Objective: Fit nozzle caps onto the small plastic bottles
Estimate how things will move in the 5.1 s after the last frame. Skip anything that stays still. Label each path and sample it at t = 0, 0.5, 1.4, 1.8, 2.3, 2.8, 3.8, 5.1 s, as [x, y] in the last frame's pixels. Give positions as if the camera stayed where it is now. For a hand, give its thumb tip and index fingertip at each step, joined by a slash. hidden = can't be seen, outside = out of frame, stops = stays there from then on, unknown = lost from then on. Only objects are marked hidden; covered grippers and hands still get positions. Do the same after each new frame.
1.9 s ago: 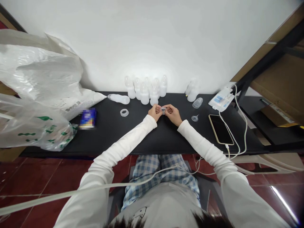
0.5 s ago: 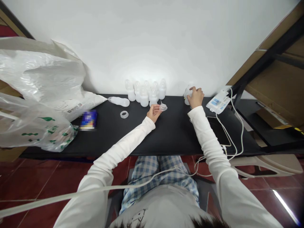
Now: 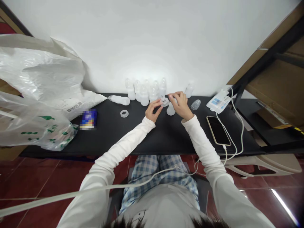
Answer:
translucent plastic bottle: [171, 106] [173, 107] [158, 115] [163, 111] [165, 114] [165, 112] [161, 115] [141, 105]
screw ring with nozzle: [164, 102] [176, 98] [169, 112] [173, 110] [175, 113] [174, 112] [172, 110] [140, 96]
clear dome cap: [197, 103] [197, 103] [197, 103] [197, 103] [197, 103] [197, 103] [178, 107] [140, 91]
left hand: [163, 108]/[161, 103] [173, 113]/[168, 103] [160, 106]/[164, 117] [166, 115]/[164, 107] [168, 119]/[168, 110] [164, 114]/[166, 106] [162, 109]/[167, 113] [146, 109]/[138, 104]
right hand: [168, 98]/[168, 97] [177, 95]/[177, 95] [173, 114]/[172, 109] [173, 100]/[176, 112] [174, 106]/[173, 110] unknown

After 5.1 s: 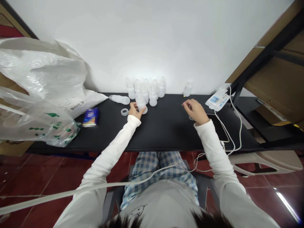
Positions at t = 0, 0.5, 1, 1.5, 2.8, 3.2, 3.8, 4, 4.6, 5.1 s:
translucent plastic bottle: [121, 99] [123, 98] [125, 98] [130, 96] stops
translucent screw ring: [125, 112] [125, 112] [125, 112] [127, 112] [162, 109] [162, 109] [163, 109] stops
clear pointed nozzle: [191, 118] [191, 118] [192, 116] [184, 115] [165, 106] stops
right hand: [183, 104]/[182, 106] [191, 118]/[189, 115] [191, 117]/[191, 115] [184, 113]/[185, 113] [164, 107]/[164, 107] [163, 106]/[162, 107] [163, 106]/[163, 105] stops

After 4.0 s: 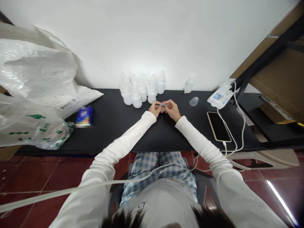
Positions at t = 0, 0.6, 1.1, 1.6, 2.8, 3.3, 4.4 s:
translucent screw ring: [162, 107] [163, 106] [164, 105] [164, 107] [163, 104] [161, 102] [176, 97]
clear pointed nozzle: [163, 107] [163, 106] [164, 105] [164, 107] [162, 101] [162, 100] [178, 93]
translucent plastic bottle: [189, 85] [189, 85] [189, 85] [189, 85] [189, 84] [177, 94] [172, 106]
left hand: [165, 106]/[161, 105] [165, 107]/[160, 105] [166, 107]/[162, 104] [165, 109]/[161, 106] [164, 102]/[158, 103] [166, 105]/[156, 101] [173, 115]/[169, 105]
right hand: [161, 105]/[163, 104] [162, 106]/[163, 103] [162, 106]/[164, 103] [161, 108]/[164, 104] [184, 82]/[188, 79] [176, 93]/[177, 82] [177, 93]/[175, 92]

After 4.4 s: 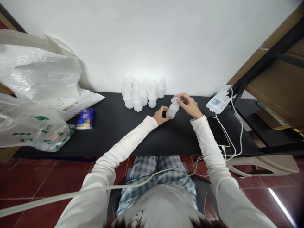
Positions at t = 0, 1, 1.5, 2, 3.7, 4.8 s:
translucent screw ring: [176, 101] [171, 110] [171, 110] [171, 111] [168, 112] [173, 111]
clear pointed nozzle: [177, 98] [175, 110] [175, 109] [174, 111] [172, 112] hidden
translucent plastic bottle: [172, 110] [162, 112] [162, 111] [161, 111] [158, 112] [163, 111]
right hand: [177, 98]/[175, 97] [175, 111]/[175, 112] [174, 112]/[172, 104] [172, 115]/[171, 108] [170, 116]/[166, 112] [173, 106]/[172, 108]

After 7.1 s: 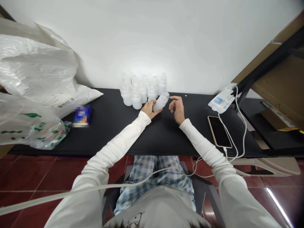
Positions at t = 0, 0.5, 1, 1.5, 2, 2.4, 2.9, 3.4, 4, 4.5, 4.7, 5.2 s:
translucent screw ring: [164, 98] [154, 93] [154, 92] [154, 92] [156, 94] [168, 104] [173, 110] [165, 103] [174, 108] [177, 112] [174, 109] [172, 106]
clear pointed nozzle: [166, 96] [154, 89] [154, 89] [154, 89] [156, 91] [172, 104] [176, 109] [170, 100] hidden hidden hidden [175, 106]
translucent plastic bottle: [160, 104] [155, 101] [154, 101] [154, 101] [156, 103] [161, 105] [164, 113] [156, 110] [165, 110] [165, 115] [161, 113] [162, 109]
clear dome cap: [166, 95] [154, 87] [154, 87] [154, 87] [156, 89] [173, 104] [178, 108] [189, 97] [196, 107] stops
left hand: [161, 109]/[156, 102] [159, 106]/[149, 103] [162, 116]/[160, 117] [160, 113]/[158, 115] [158, 108]/[152, 98] [161, 109]/[162, 100] [167, 115]/[165, 108] [156, 101]/[162, 109] [168, 114]/[166, 107] [166, 107]/[171, 121] [162, 105]/[165, 117] [163, 112]/[162, 104]
right hand: [177, 99]/[171, 99] [163, 110]/[162, 111] [163, 110]/[161, 111] [164, 110]/[161, 111] [164, 106]/[160, 100] [179, 100]/[164, 105] [177, 99]/[176, 107] [186, 100]/[187, 94] [172, 101]/[170, 105] [173, 115]/[171, 108] [168, 114]/[169, 106] [170, 109]/[170, 105]

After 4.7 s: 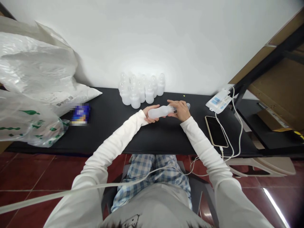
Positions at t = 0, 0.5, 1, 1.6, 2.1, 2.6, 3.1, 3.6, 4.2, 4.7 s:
translucent screw ring: [171, 109] [170, 106] [184, 97] [191, 97] [167, 106] [157, 109] [161, 111] stops
clear pointed nozzle: hidden [173, 105] [186, 98] [192, 97] [169, 106] [174, 105] [172, 107] [171, 109] stops
translucent plastic bottle: [159, 112] [160, 109] [169, 100] [179, 91] stops
translucent plastic bottle: [150, 94] [150, 94] [150, 94] [150, 94] [150, 94] [150, 94] [150, 94] [161, 100] [155, 110] [152, 108]
clear dome cap: [149, 81] [149, 81] [149, 81] [149, 81] [149, 81] [149, 81] [149, 81] [175, 92] [175, 109] [197, 101]
left hand: [160, 105]/[163, 117] [161, 112]/[161, 104] unknown
right hand: [166, 114]/[167, 106] [168, 108]/[168, 105] [181, 100]/[187, 94] [189, 98]/[193, 97] [168, 106]/[171, 105] [171, 109]/[172, 106] [150, 86]/[152, 79] [172, 84]/[173, 91] [175, 116]/[172, 112] [191, 103]/[193, 99]

